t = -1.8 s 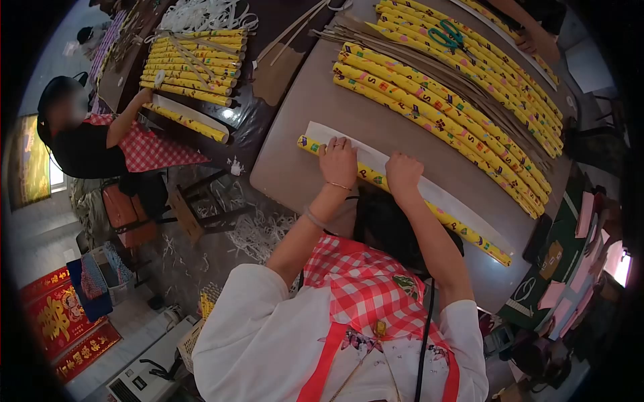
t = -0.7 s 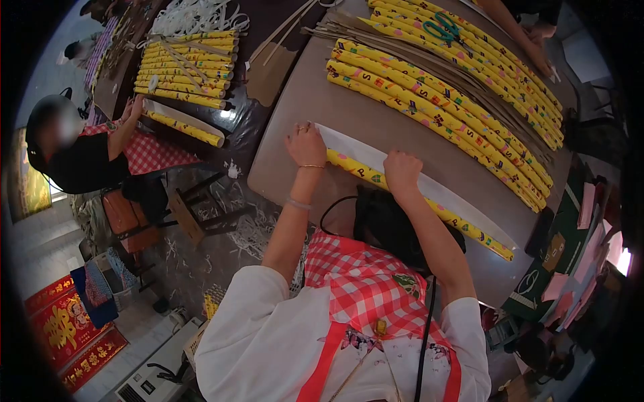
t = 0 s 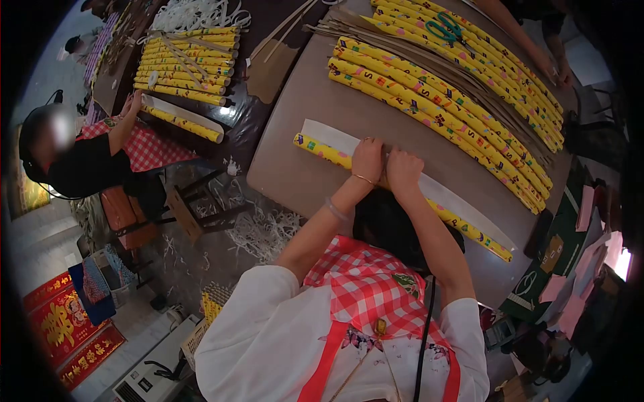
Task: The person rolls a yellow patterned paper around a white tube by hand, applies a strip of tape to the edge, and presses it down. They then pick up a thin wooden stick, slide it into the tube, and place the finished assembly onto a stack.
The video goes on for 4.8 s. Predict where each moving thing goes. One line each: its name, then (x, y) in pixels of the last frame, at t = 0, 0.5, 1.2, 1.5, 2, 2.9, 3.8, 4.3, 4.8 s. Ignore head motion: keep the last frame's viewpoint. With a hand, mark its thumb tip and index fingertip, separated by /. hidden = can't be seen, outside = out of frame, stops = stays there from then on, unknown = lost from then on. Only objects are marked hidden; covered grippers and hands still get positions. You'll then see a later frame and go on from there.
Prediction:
small white tape roll: hidden hidden (404, 164) (406, 168) (409, 171) (405, 175) (405, 157) (398, 146) (389, 140)
left hand: (381, 150)/(380, 145) (386, 151)/(382, 146) (387, 154)/(382, 146) (386, 155)/(382, 146) (385, 155)/(382, 146) (385, 154)/(382, 144) (390, 162)/(385, 148) stops
right hand: (395, 156)/(396, 159) (395, 156)/(400, 160) (402, 172)/(409, 161) (402, 172)/(406, 159) (409, 176)/(406, 165) (405, 178)/(402, 170) (401, 159)/(398, 154) (395, 147)/(392, 144) (386, 143)/(385, 139)

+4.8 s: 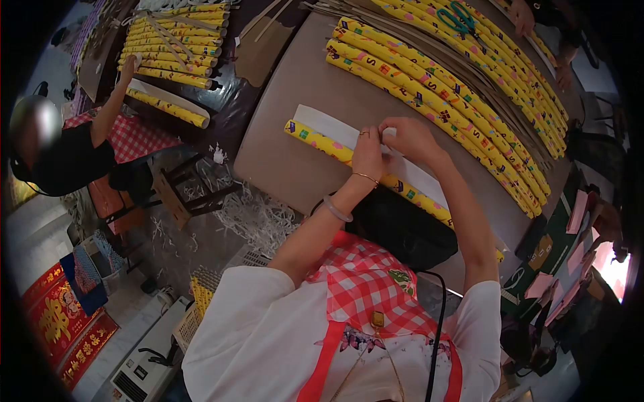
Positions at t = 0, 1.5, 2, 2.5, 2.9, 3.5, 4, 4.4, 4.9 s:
small white tape roll: (389, 134) (401, 145) (414, 167) stops
left hand: (389, 157)/(380, 135) (386, 154)/(379, 128) (373, 142)/(375, 130) (386, 148)/(376, 130) unknown
right hand: (386, 138)/(385, 133) (396, 147)/(393, 140) (407, 169)/(405, 162) stops

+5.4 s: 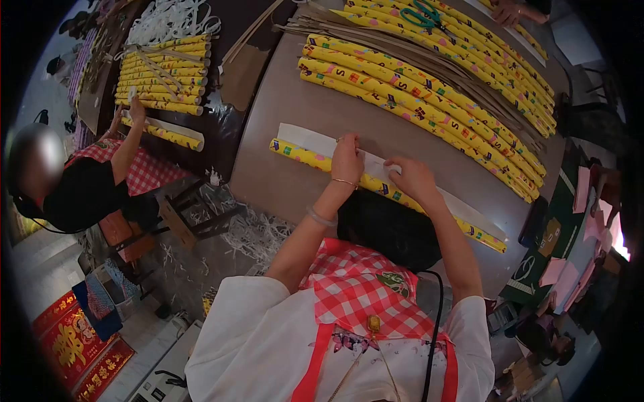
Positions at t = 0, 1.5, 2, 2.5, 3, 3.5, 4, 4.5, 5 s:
yellow patterned paper-wrapped tube: (386, 190) (387, 188) (387, 188) (392, 191) (399, 194) stops
small white tape roll: (394, 170) (403, 174) (415, 184) (451, 203) (467, 209) (463, 209) (462, 213) (461, 207) (459, 204)
left hand: (362, 154)/(357, 142) (380, 160)/(369, 151) stops
right hand: (393, 173)/(389, 167) (402, 181)/(405, 164) (417, 190)/(414, 172) (449, 207)/(450, 189) (460, 204)/(461, 198) (458, 204)/(459, 199) (456, 209)/(458, 203) (457, 201)/(459, 201) (457, 200)/(460, 200)

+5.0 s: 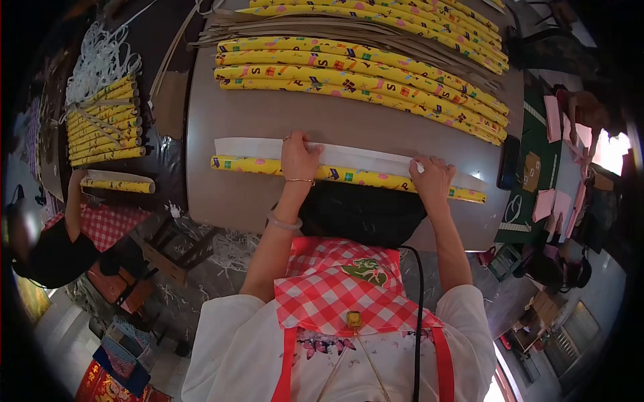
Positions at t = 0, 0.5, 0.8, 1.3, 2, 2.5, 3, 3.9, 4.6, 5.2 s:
left hand: (320, 148)/(307, 142) (319, 148)/(307, 142) (320, 148)/(307, 142) (320, 148)/(306, 140) (320, 149)/(308, 143) (320, 147)/(306, 142) (319, 146)/(306, 141) (303, 147)/(299, 141) (315, 141)/(308, 137) (345, 151)/(337, 145)

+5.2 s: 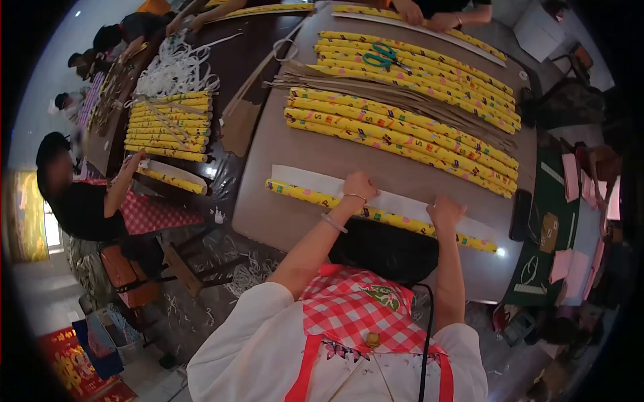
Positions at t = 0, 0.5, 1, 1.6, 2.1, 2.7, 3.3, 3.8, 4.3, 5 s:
yellow patterned paper-wrapped tube: (382, 215) (375, 212) (371, 212) (377, 209) (371, 209) (370, 210) (366, 212) (373, 209) stops
left hand: (378, 194)/(372, 189) (360, 182)/(361, 182) (367, 188)/(359, 188) (371, 240)/(364, 230) (396, 223)/(399, 208) (371, 196)/(372, 194) (303, 178)/(296, 167) (350, 209)/(343, 176) (353, 244)/(351, 212) (352, 179)/(339, 148)

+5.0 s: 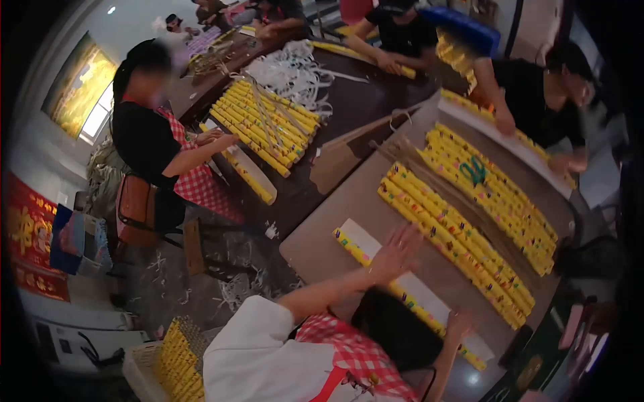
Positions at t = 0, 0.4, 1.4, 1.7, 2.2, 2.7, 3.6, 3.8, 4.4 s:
yellow patterned paper-wrapped tube: (406, 296) (410, 302) (410, 299) (413, 306) (416, 309) (405, 302) (406, 303) (404, 298) (414, 306)
left hand: (415, 267)/(418, 238) (375, 325)/(392, 304) (402, 233)/(397, 201) (411, 319)/(423, 313) (459, 135)/(457, 136) (381, 335)/(365, 330) (384, 165)/(380, 170) (383, 248)/(377, 251) (425, 298)/(422, 294)

